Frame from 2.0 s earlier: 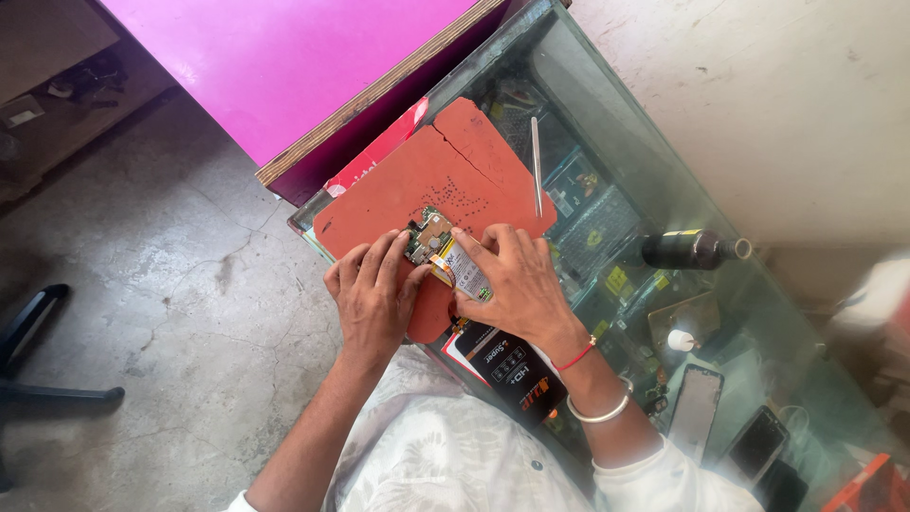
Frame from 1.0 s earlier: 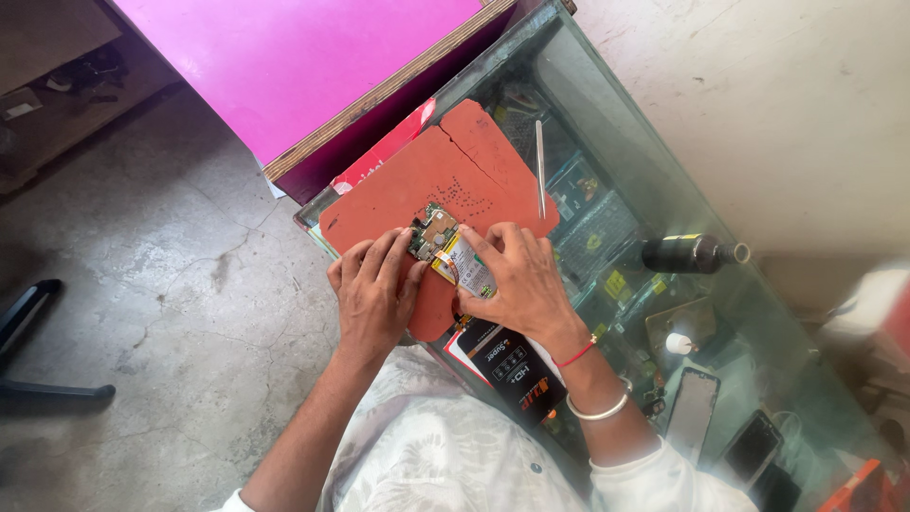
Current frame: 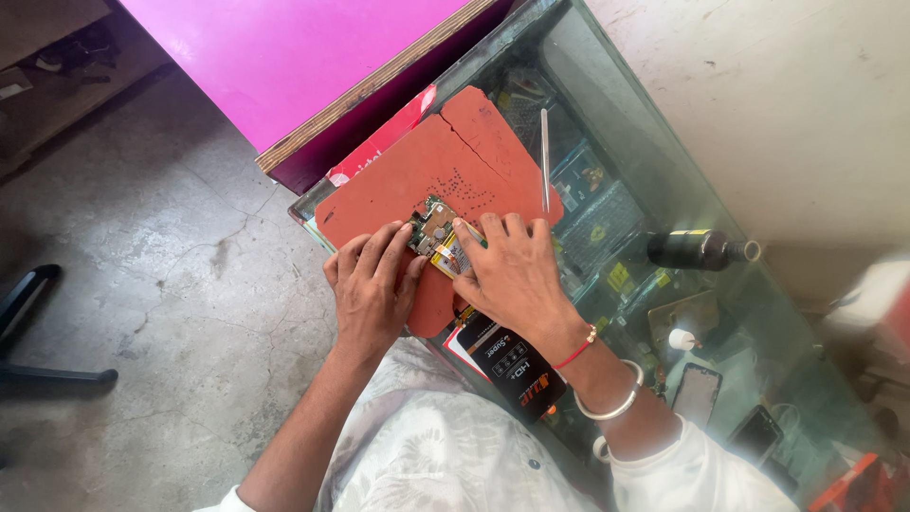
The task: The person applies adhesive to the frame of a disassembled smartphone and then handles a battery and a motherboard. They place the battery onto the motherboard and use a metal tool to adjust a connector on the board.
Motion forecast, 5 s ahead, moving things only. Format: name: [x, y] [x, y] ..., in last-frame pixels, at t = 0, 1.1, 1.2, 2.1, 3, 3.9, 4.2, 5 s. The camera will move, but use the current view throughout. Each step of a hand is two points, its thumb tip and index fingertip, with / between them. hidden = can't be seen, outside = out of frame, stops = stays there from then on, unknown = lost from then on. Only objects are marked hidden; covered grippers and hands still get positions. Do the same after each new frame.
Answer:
green phone motherboard: [435, 225] [427, 232] [426, 238] [444, 249] [451, 246] [447, 246] [448, 248] [429, 245]
yellow-edged phone battery: [455, 257] [447, 275] [457, 262] [444, 280] [433, 276] [433, 278] [433, 279] [438, 285]
metal tweezers: [545, 158] [365, 252] [355, 273] [403, 271] [392, 302] stops
left hand: [422, 263]/[405, 230] [381, 252]/[402, 247] [362, 257]/[377, 250] [387, 300]/[387, 275] [419, 298]/[411, 278] [426, 297]/[417, 269] [425, 291]/[416, 269] [412, 277]/[404, 272]
right hand: [466, 269]/[460, 222] [410, 282]/[420, 247] [414, 269]/[438, 213] [436, 275]/[443, 215] [451, 275]/[458, 218] [447, 274]/[457, 219] [446, 275]/[457, 220] [449, 269]/[463, 192]

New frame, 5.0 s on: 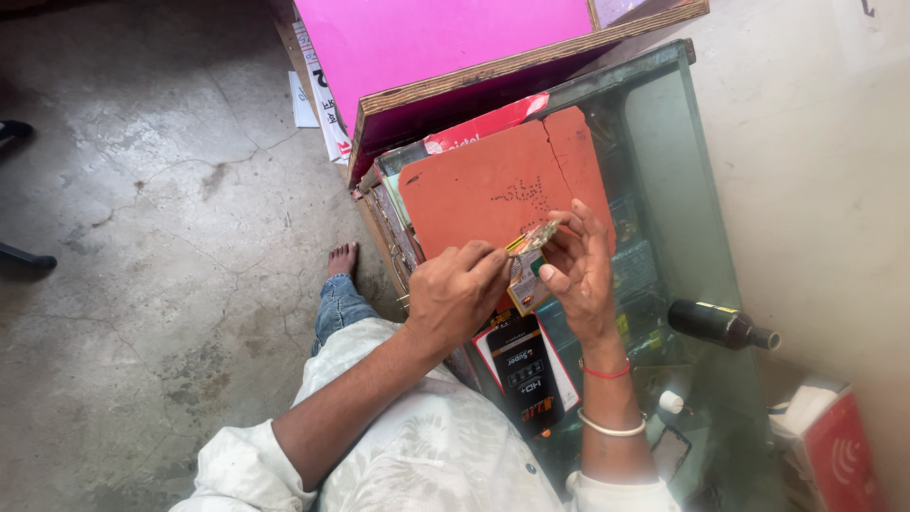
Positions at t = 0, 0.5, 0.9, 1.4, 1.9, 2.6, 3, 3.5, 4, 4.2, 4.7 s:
green phone motherboard: [533, 239] [528, 231] [528, 223] [519, 220] [522, 221] [531, 225] stops
metal tweezers: [455, 279] [481, 259] [478, 262] hidden hidden hidden hidden hidden hidden hidden hidden
right hand: [545, 268]/[576, 201] [564, 267]/[591, 214] [550, 259]/[556, 229] [544, 258]/[551, 226] [591, 271]/[600, 241] [641, 358]/[654, 335] [612, 355]/[624, 330] stops

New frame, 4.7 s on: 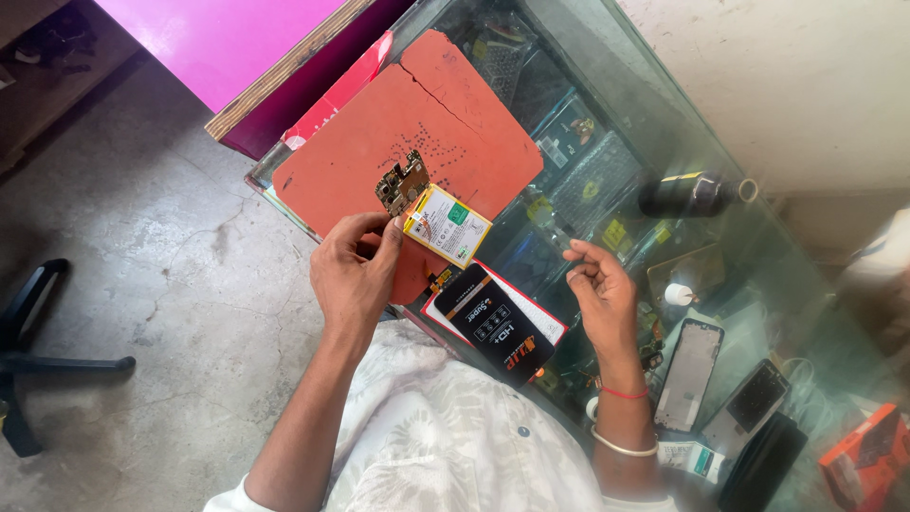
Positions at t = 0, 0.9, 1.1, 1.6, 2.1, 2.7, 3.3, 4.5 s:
green phone motherboard: [402, 183] [403, 184] [403, 180] [413, 183] [410, 184] [412, 185] [425, 186] [457, 211]
yellow-edged phone battery: [448, 226] [448, 226] [448, 226] [448, 226] [448, 226] [448, 226] [455, 227] [465, 215]
left hand: [397, 224]/[390, 225] [399, 224]/[390, 224] [399, 223]/[390, 220] [402, 229]/[394, 221] [400, 222]/[396, 211] [399, 223]/[398, 215] [380, 227]/[376, 214] [389, 251]/[384, 210]
right hand: [572, 273]/[573, 243] [567, 267]/[568, 239] [526, 228]/[525, 202] [430, 187]/[418, 147] [431, 187]/[417, 157] [440, 186]/[420, 157] [449, 189]/[428, 134] [460, 196]/[460, 134]

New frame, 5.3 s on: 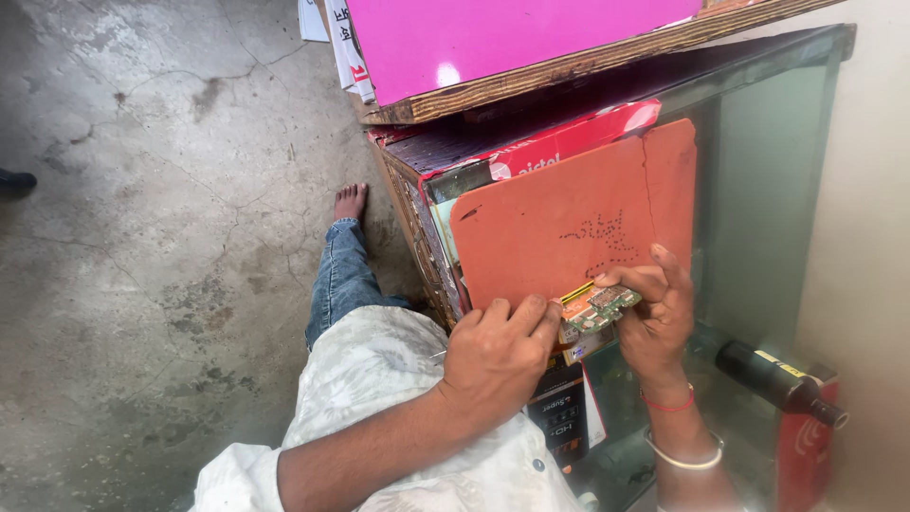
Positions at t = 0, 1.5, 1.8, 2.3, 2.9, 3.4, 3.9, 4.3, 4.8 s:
green phone motherboard: [599, 311] [580, 304] stops
yellow-edged phone battery: [577, 297] [602, 360] stops
left hand: [539, 337]/[550, 302] [557, 337]/[557, 324] stops

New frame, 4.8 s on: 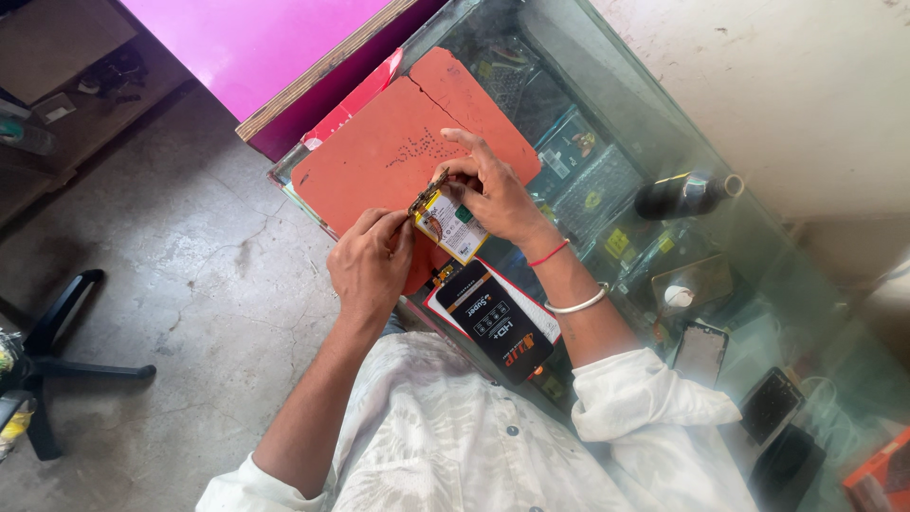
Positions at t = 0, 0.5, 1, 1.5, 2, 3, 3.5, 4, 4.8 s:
green phone motherboard: [428, 196] [429, 196] [429, 196] [428, 197] [428, 197] [429, 196] [443, 201] [451, 214] [508, 224]
yellow-edged phone battery: [452, 226] [451, 226] [452, 226] [451, 226] [452, 227] [452, 220] [450, 224] [445, 228] [473, 222]
metal tweezers: hidden hidden hidden hidden hidden hidden [311, 183] [337, 168] [398, 175]
left hand: [407, 223]/[404, 215] [408, 223]/[404, 215] [408, 224]/[404, 216] [408, 223]/[404, 215] [407, 224]/[405, 216] [401, 229]/[402, 216] [302, 165]/[318, 140] [316, 161]/[324, 147] [386, 176]/[387, 153]
right hand: [445, 187]/[443, 132] [446, 188]/[443, 133] [448, 188]/[444, 136] [446, 186]/[443, 137] [448, 188]/[443, 140] [446, 182]/[444, 136] [463, 192]/[436, 162] [469, 203]/[444, 181] [509, 207]/[507, 196]

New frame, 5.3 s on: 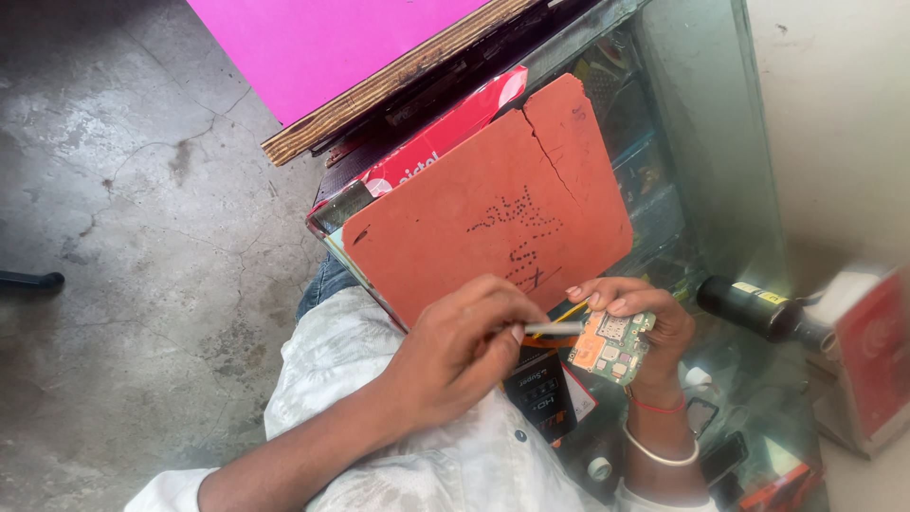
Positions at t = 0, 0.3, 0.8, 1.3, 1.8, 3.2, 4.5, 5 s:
green phone motherboard: [611, 344] [615, 347] [612, 354] [612, 350] [612, 347] [595, 326] stops
metal tweezers: [537, 329] [494, 336] [489, 332] [487, 325] [486, 324] [474, 318] stops
left hand: [521, 336]/[534, 320] [533, 367]/[555, 337] [533, 372]/[562, 348] [536, 360]/[568, 339] [551, 360]/[575, 338] [552, 353]/[556, 326] stops
right hand: [620, 317]/[615, 308] [619, 320]/[620, 311] [612, 332]/[616, 318] [609, 327]/[615, 313] [612, 322]/[616, 312] [573, 317]/[598, 293] [582, 311]/[599, 294] [583, 310]/[598, 294]

